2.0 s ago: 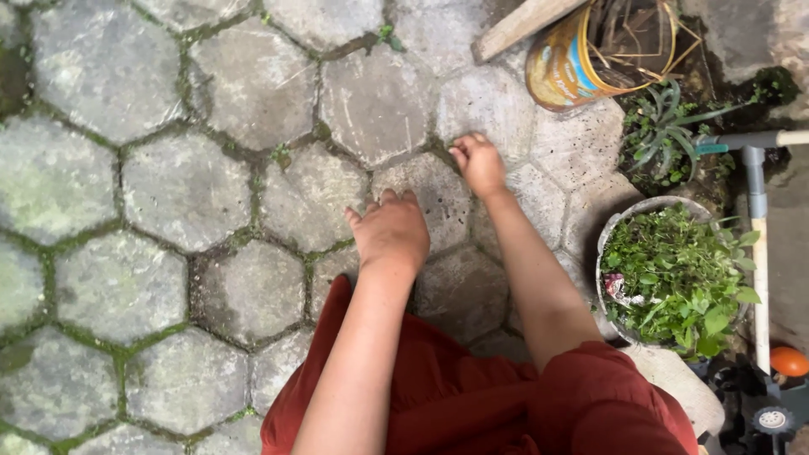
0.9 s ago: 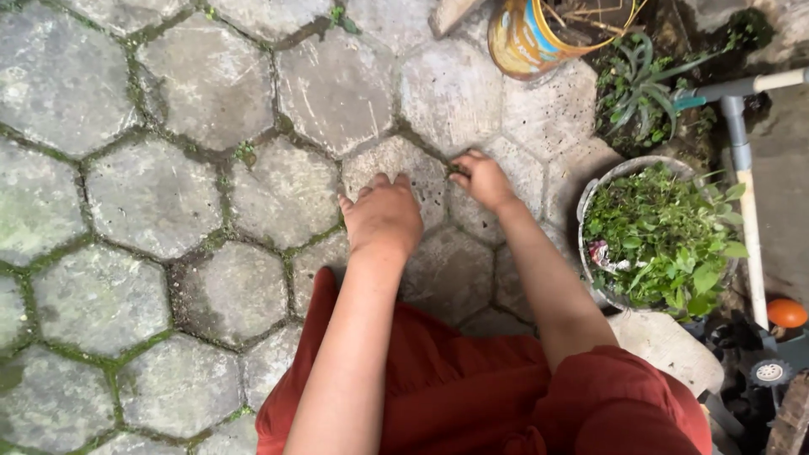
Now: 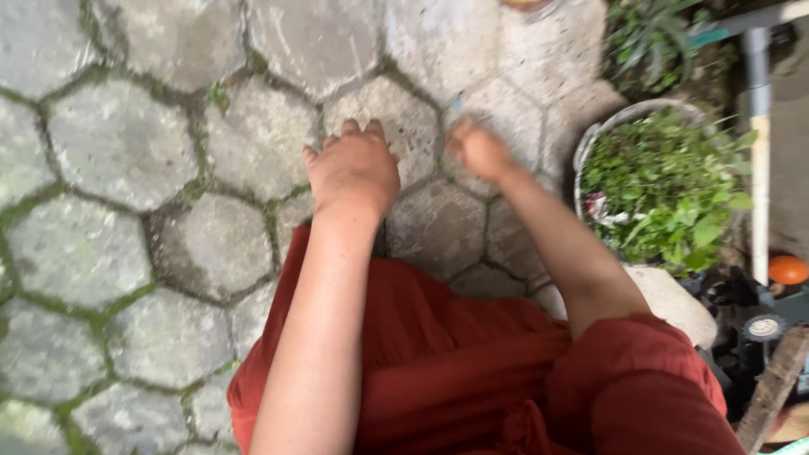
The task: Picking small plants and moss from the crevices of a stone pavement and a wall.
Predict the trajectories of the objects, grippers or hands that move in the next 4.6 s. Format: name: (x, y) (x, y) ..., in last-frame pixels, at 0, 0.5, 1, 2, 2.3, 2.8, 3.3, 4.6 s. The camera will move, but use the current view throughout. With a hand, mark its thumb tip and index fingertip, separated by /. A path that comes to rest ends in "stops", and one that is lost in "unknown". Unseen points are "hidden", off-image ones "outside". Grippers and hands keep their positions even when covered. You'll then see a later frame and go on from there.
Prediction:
small clump of moss and weeds: (436, 152) (435, 171) (469, 191) hidden hidden hidden hidden hidden
left hand: (390, 159)/(369, 132) (403, 159)/(379, 132) (410, 165)/(387, 136) (437, 182)/(437, 156) (436, 175)/(441, 176) (395, 249)/(398, 213) (224, 206)/(226, 169) (241, 155)/(231, 131)
right hand: (455, 145)/(451, 137) (450, 178)/(434, 173) (475, 191)/(466, 187) (658, 182)/(678, 175) (635, 162)/(674, 142) (384, 86)/(391, 65) outside outside

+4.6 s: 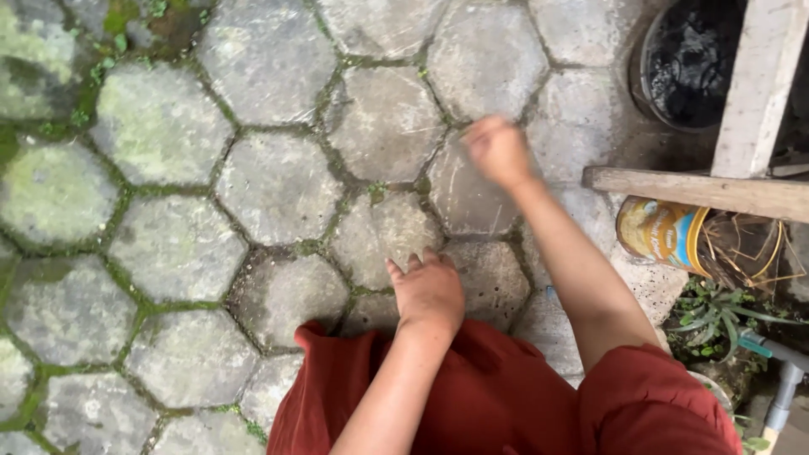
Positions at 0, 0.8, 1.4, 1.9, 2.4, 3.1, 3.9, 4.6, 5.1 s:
bunch of small green weeds: hidden hidden hidden hidden hidden hidden (338, 223) (614, 316) outside
left hand: (444, 286)/(436, 258) (428, 289)/(413, 262) (423, 287)/(411, 266) (424, 287)/(411, 265) (422, 285)/(405, 264) (424, 300)/(405, 284) (426, 296)/(406, 275) (425, 290)/(423, 292) (458, 323)/(461, 321)
right hand: (476, 139)/(472, 138) (379, 174)/(378, 169) (349, 169)/(346, 160) (344, 159)/(347, 157) (352, 207)/(351, 204) (332, 244)/(329, 239) (332, 229)/(331, 219) (608, 314)/(608, 308) (652, 454)/outside

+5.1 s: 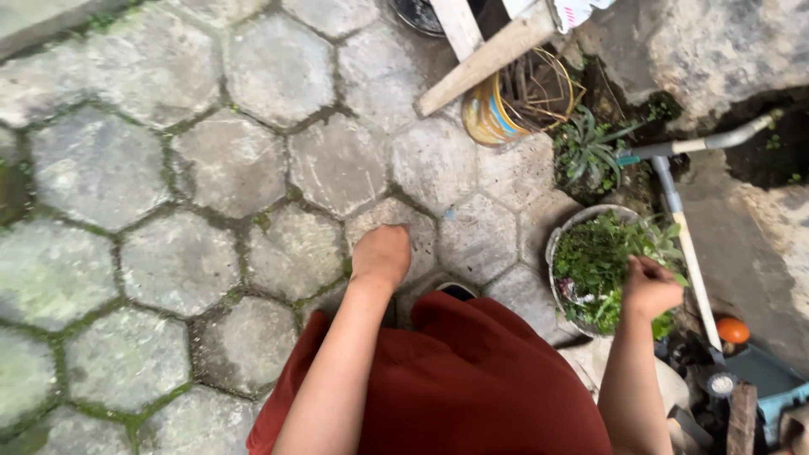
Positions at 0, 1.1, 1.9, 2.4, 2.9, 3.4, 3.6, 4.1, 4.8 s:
bunch of small green weeds: (636, 265) (209, 255) (175, 282) (109, 276) (21, 300) hidden hidden hidden (40, 356)
left hand: (396, 241)/(402, 241) (221, 302)/(204, 288) (228, 346)/(200, 346) (182, 324)/(172, 319) (125, 310)/(136, 302) (117, 299)/(131, 292) (107, 304)/(123, 297) (98, 307)/(115, 298) (85, 307)/(104, 300)
right hand: (630, 258)/(638, 260) (217, 261)/(213, 256) (182, 284)/(175, 286) (120, 287)/(112, 289) (41, 306)/outside (10, 320)/(10, 316) (50, 312)/(42, 308) outside (50, 366)/(19, 357)

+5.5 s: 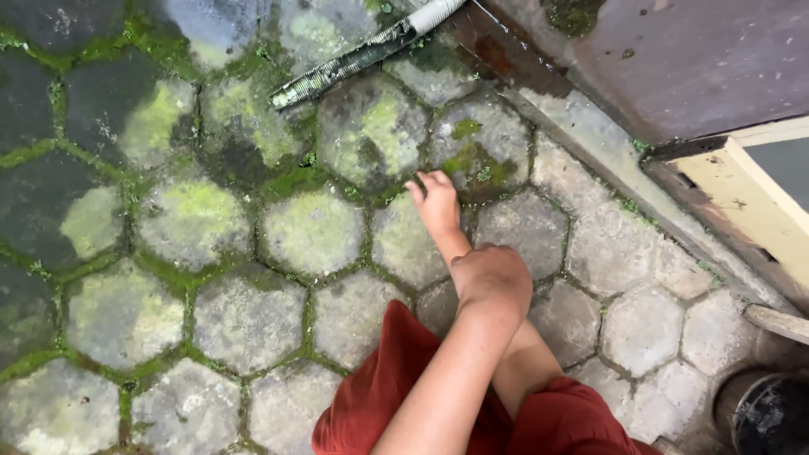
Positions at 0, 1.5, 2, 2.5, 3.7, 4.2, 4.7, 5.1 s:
bunch of small green weeds: (421, 187) (489, 184) (543, 170) hidden hidden (623, 234) (630, 285) (579, 320)
left hand: (509, 265)/(504, 267) (511, 267)/(503, 267) (515, 275)/(502, 276) (529, 279)/(501, 279) (543, 297)/(518, 285) (540, 290)/(512, 283) (544, 291)/(517, 282) (552, 303)/(523, 291)
right hand: (408, 183)/(419, 172) (480, 176)/(487, 174) (539, 163)/(538, 166) (546, 162)/(547, 157) (628, 231)/(631, 231) (610, 223)/(627, 231) (620, 273)/(626, 275) (575, 325)/(580, 314)

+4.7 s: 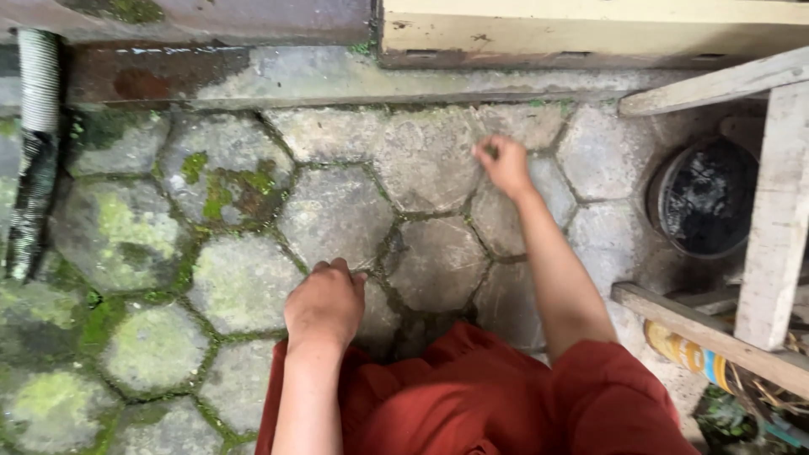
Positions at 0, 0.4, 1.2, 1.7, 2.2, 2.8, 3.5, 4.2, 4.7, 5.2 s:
bunch of small green weeds: (490, 152) (466, 224) (539, 120) (578, 128) (530, 147) (468, 172) (377, 147) (320, 76) (320, 69) (338, 112)
left hand: (361, 273)/(341, 278) (373, 279)/(349, 284) (389, 277)/(367, 282) (389, 276)/(367, 282) (398, 279)/(375, 285) (416, 285)/(392, 276) (404, 293)/(372, 278) (285, 199)/(266, 194) (254, 168)/(243, 169) (266, 174)/(252, 173)
right hand: (474, 149)/(482, 145) (465, 231)/(462, 218) (524, 117)/(547, 113) (577, 119)/(580, 114) (566, 117)/(571, 117) (463, 163)/(459, 162) (383, 134)/(374, 141) (305, 69)/(312, 65) (308, 58)/(328, 60) (306, 61)/(314, 62)

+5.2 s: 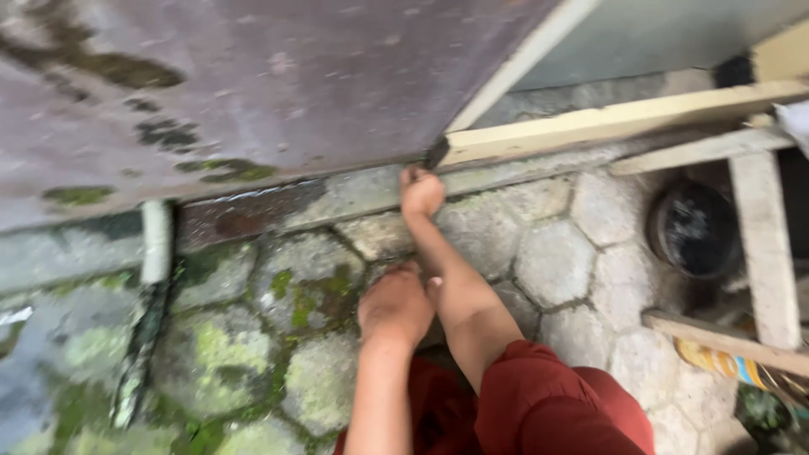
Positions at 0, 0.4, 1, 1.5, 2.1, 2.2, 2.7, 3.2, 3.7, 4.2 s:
bunch of small green weeds: (436, 206) (454, 235) (686, 430) outside outside outside hidden hidden hidden hidden
left hand: (436, 282)/(414, 279) (495, 308)/(476, 284) (645, 366)/(640, 341) outside outside outside outside outside outside (774, 451)/(748, 441)
right hand: (404, 170)/(409, 169) (457, 237)/(455, 235) (691, 416)/(679, 408) outside outside outside outside outside outside outside/(749, 453)

